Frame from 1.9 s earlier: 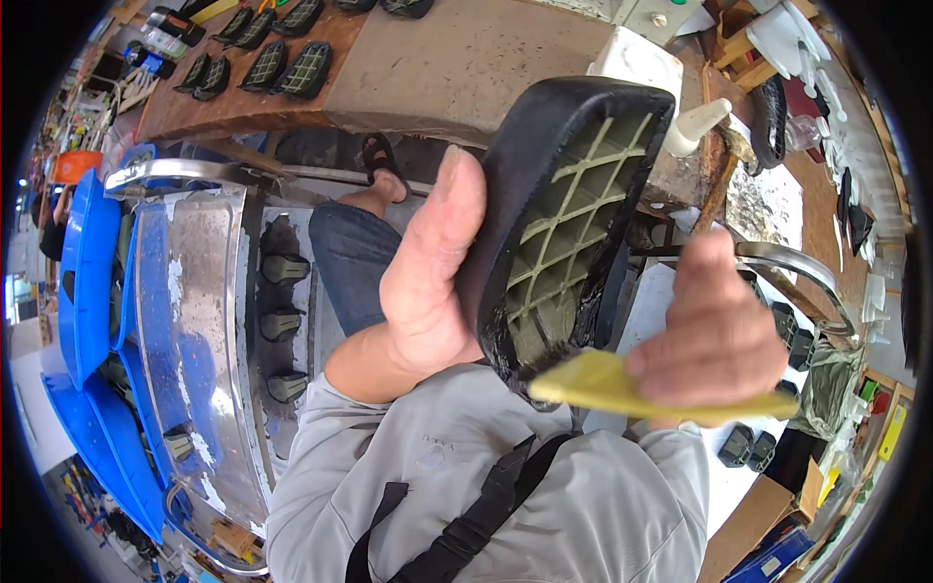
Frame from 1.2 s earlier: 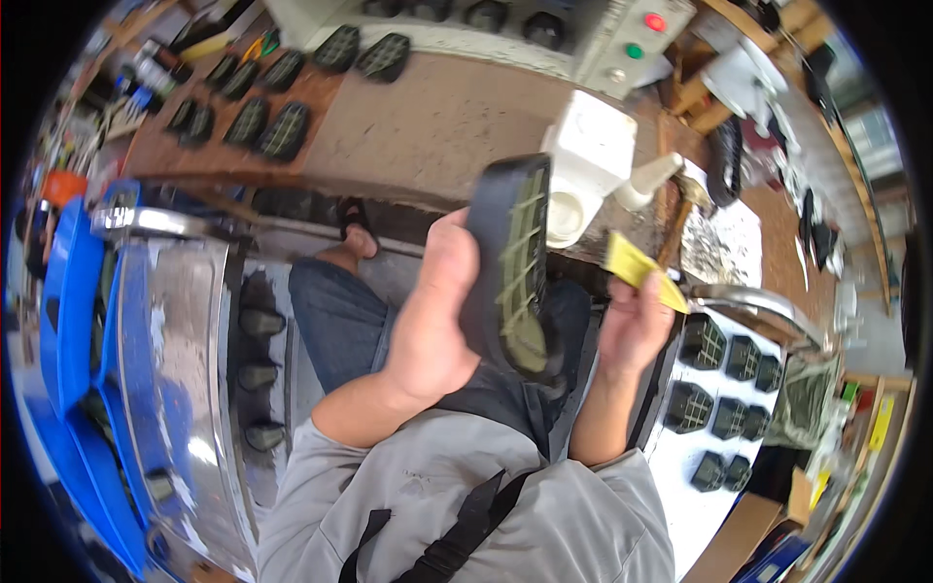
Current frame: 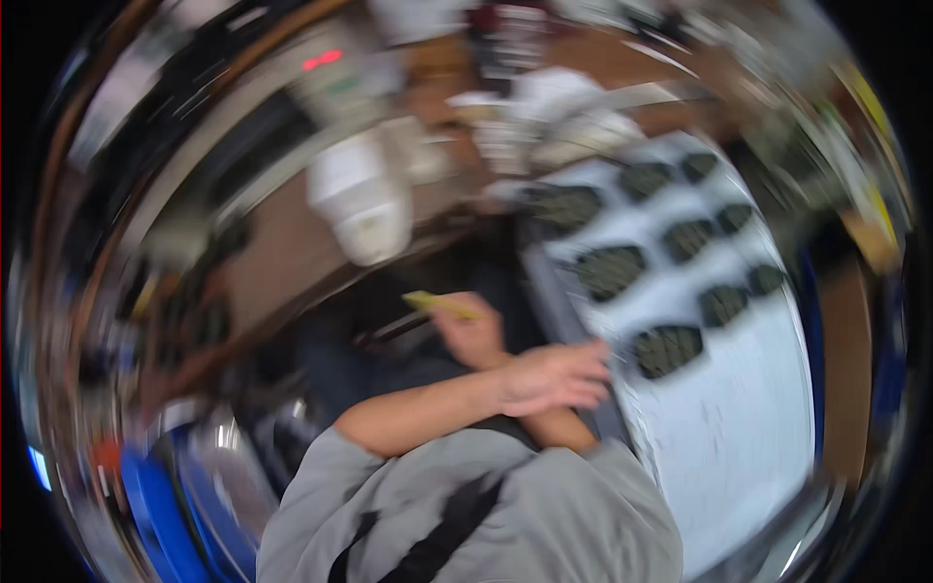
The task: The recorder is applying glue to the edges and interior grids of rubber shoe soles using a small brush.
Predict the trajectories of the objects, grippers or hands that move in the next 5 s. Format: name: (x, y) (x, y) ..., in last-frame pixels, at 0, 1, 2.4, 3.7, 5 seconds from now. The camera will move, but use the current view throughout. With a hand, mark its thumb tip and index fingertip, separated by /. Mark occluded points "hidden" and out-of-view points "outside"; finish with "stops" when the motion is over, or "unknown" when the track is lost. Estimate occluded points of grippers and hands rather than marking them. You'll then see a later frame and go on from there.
yellow glue brush: (442, 305) (334, 299) (401, 223) (338, 216) (298, 337)
black sole with green grid: hidden (239, 546) (344, 318) (379, 357) (356, 303)
left hand: (587, 342)/(607, 361) (223, 558)/(229, 546) (285, 316)/(331, 283) (282, 309)/(350, 292) (255, 315)/(315, 256)
right hand: (437, 310)/(439, 302) (316, 303)/(307, 285) (394, 230)/(395, 221) (335, 214)/(343, 200) (299, 353)/(290, 335)

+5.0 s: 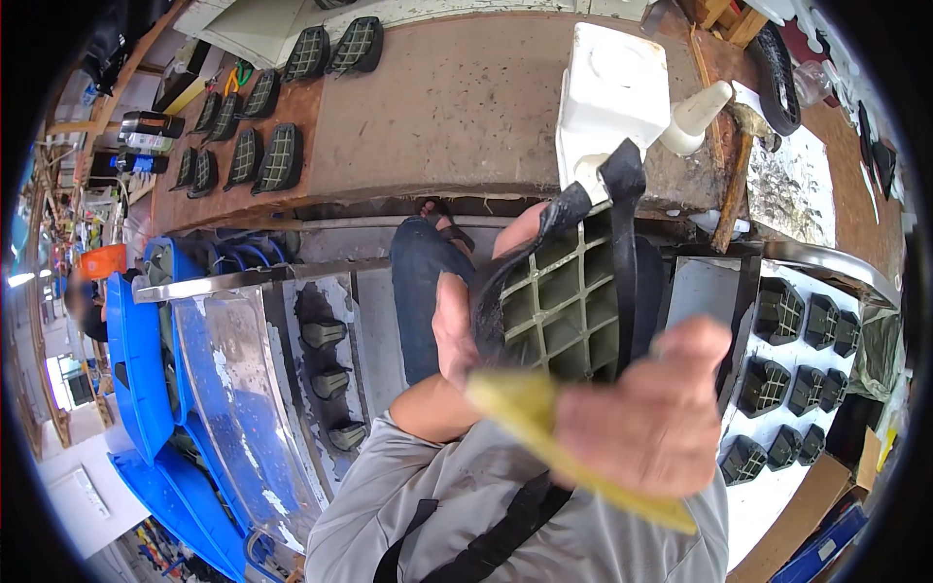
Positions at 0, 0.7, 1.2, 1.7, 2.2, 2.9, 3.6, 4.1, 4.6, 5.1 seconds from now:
yellow glue brush: (569, 445) (632, 453) (631, 205) (585, 263) (558, 484) (570, 518) (649, 535) (621, 321) (648, 448) (552, 483)
black sole with green grid: (561, 291) (512, 225) (473, 206) (504, 223) (464, 336) (462, 413) (485, 420) (485, 345) (408, 280) (461, 339)
left hand: (411, 277)/(558, 210) (380, 199)/(492, 146) (407, 206)/(463, 171) (364, 228)/(472, 141) (324, 304)/(414, 232) (348, 351)/(400, 331) (379, 344)/(451, 340) (363, 286)/(482, 282) (289, 327)/(378, 186) (302, 330)/(397, 227)
right hand: (553, 461)/(567, 449) (651, 423)/(650, 398) (613, 202)/(615, 194) (567, 275)/(569, 248) (554, 494)/(548, 484) (572, 527)/(563, 519) (671, 546)/(660, 540) (570, 326)/(575, 321) (615, 489)/(615, 427) (562, 490)/(547, 484)

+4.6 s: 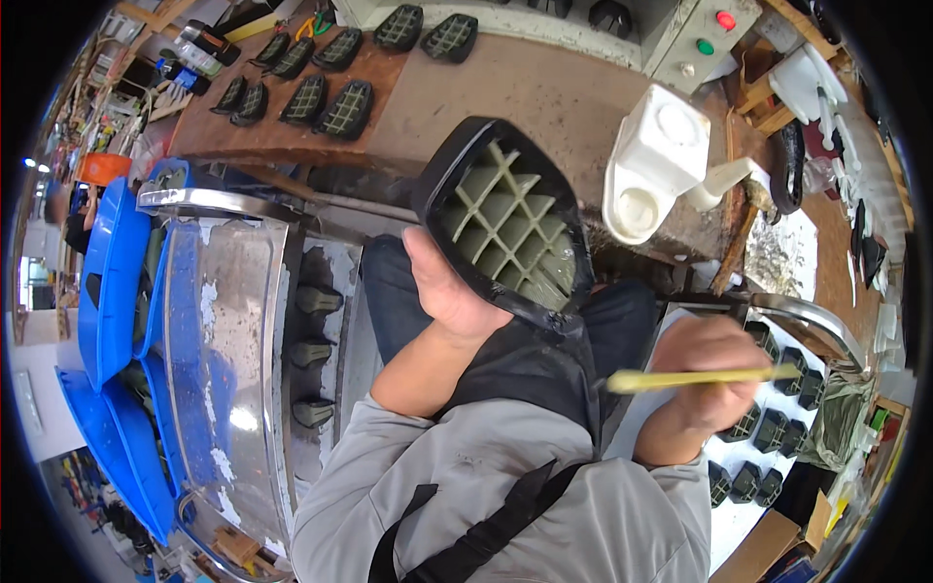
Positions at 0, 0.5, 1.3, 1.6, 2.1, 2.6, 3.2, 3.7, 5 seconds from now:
yellow glue brush: (697, 377) (614, 417) (611, 433) (662, 432) (701, 479) (765, 354) (658, 389) (672, 448) (581, 292)
black sole with green grid: (507, 226) (586, 264) (541, 241) (528, 250) (589, 309) (636, 367) (826, 392) (697, 356) hidden
left hand: (380, 235)/(493, 147) (432, 224)/(539, 171) (421, 191)/(517, 167) (411, 185)/(525, 145) (417, 265)/(553, 180) (463, 241)/(552, 215) (616, 280)/(629, 296) (685, 327)/(685, 348) (325, 303)/(317, 285)
right hand: (671, 416)/(670, 363) (620, 426)/(613, 414) (629, 449)/(615, 449) (648, 448)/(647, 441) (688, 479)/(703, 460) (747, 339)/(764, 315) (642, 373)/(680, 373) (658, 436)/(687, 435) (572, 294)/(570, 277)

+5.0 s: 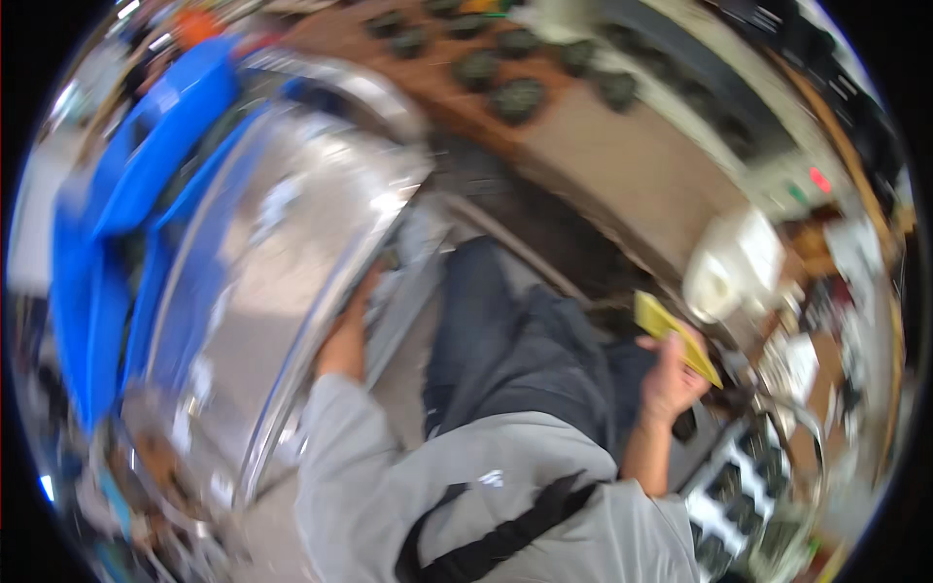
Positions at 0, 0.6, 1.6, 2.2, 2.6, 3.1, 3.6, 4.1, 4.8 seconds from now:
yellow glue brush: (675, 335) (685, 377) (705, 461) (701, 468) (702, 476) (704, 480) (729, 479) (749, 479) (699, 317)
black sole with green grid: hidden (735, 433) (710, 416) (696, 415) (693, 419) (741, 397) (806, 358) (803, 373) (793, 366)
black sole with green grid: (487, 274) (487, 274) hidden hidden hidden hidden hidden hidden (395, 251)
left hand: (372, 262)/(371, 240) (371, 266)/(367, 218) (650, 425)/(677, 387) (653, 425)/(683, 393) (656, 437)/(688, 399) (642, 441)/(661, 422) (772, 372)/(802, 317) (800, 383)/(817, 343) (385, 269)/(378, 241)
right hand: (669, 335)/(670, 321) (684, 374)/(686, 358) (693, 457)/(722, 453) (688, 462)/(715, 462) (693, 465)/(715, 463) (698, 471)/(714, 471) (719, 470)/(742, 472) (749, 477)/(751, 467) (717, 316)/(707, 300)

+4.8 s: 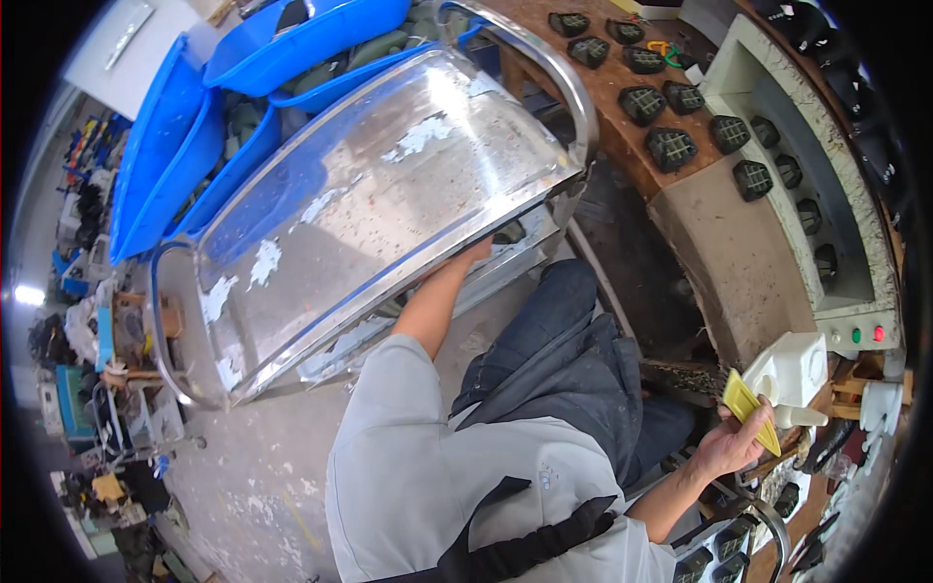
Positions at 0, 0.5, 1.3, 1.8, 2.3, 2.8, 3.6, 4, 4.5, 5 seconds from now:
yellow glue brush: (749, 411) (737, 428) (781, 437) (764, 416) (761, 424) (791, 424) (826, 461) (794, 458) (768, 458) (747, 484)
black sole with green grid: (506, 232) (590, 311) (695, 378) (710, 364) (728, 362) (758, 401) (752, 418) (761, 410) (780, 404) (776, 361)
left hand: (489, 244)/(495, 216) (576, 288)/(604, 294) (702, 323)/(712, 374) (709, 312)/(726, 351) (725, 305)/(743, 355) (756, 324)/(774, 383) (770, 354)/(761, 389) (777, 341)/(773, 368) (786, 330)/(795, 364) (772, 284)/(797, 322)
right hand: (764, 417)/(761, 400) (743, 408)/(741, 400) (788, 428)/(781, 418) (763, 412)/(765, 411) (758, 419)/(763, 415) (785, 420)/(797, 416) (827, 466)/(827, 456) (782, 448)/(796, 442) (750, 469)/(769, 458) (747, 492)/(757, 475)

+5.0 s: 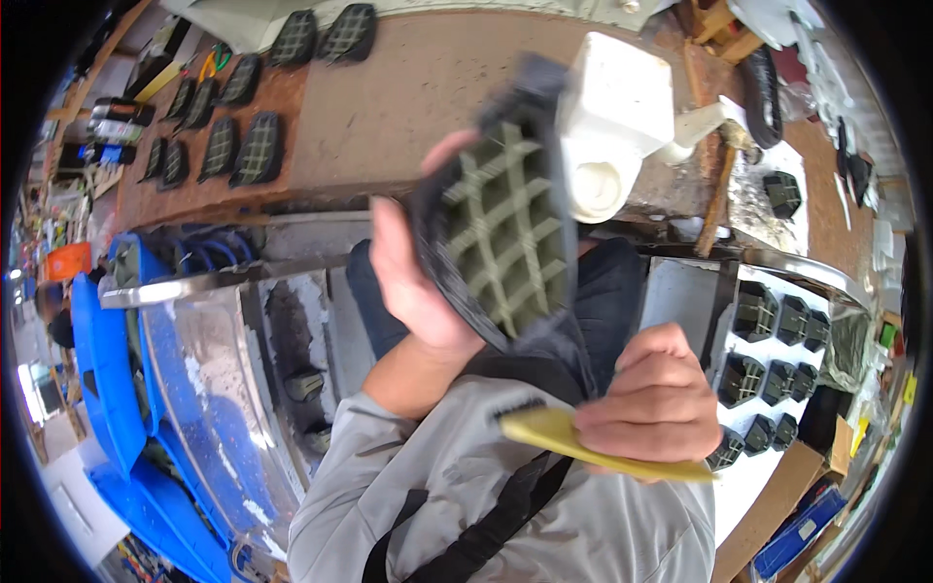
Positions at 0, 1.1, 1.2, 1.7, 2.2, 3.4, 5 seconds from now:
yellow glue brush: (598, 443) (609, 274) (589, 377) (598, 511) (638, 468) (574, 417) (596, 516)
black sole with green grid: (500, 219) (526, 206) (527, 214) (510, 345) (510, 401) (367, 291) (488, 437)
left hand: (351, 193)/(477, 126) (372, 208)/(497, 123) (354, 219)/(495, 127) (376, 279)/(454, 265) (417, 318)/(498, 320) (268, 399)/(331, 194) (310, 390)/(428, 365)
right hand: (613, 446)/(615, 412) (585, 300)/(587, 268) (575, 381)/(575, 358) (591, 482)/(582, 481) (636, 489)/(627, 481) (561, 423)/(548, 407) (588, 500)/(595, 469)

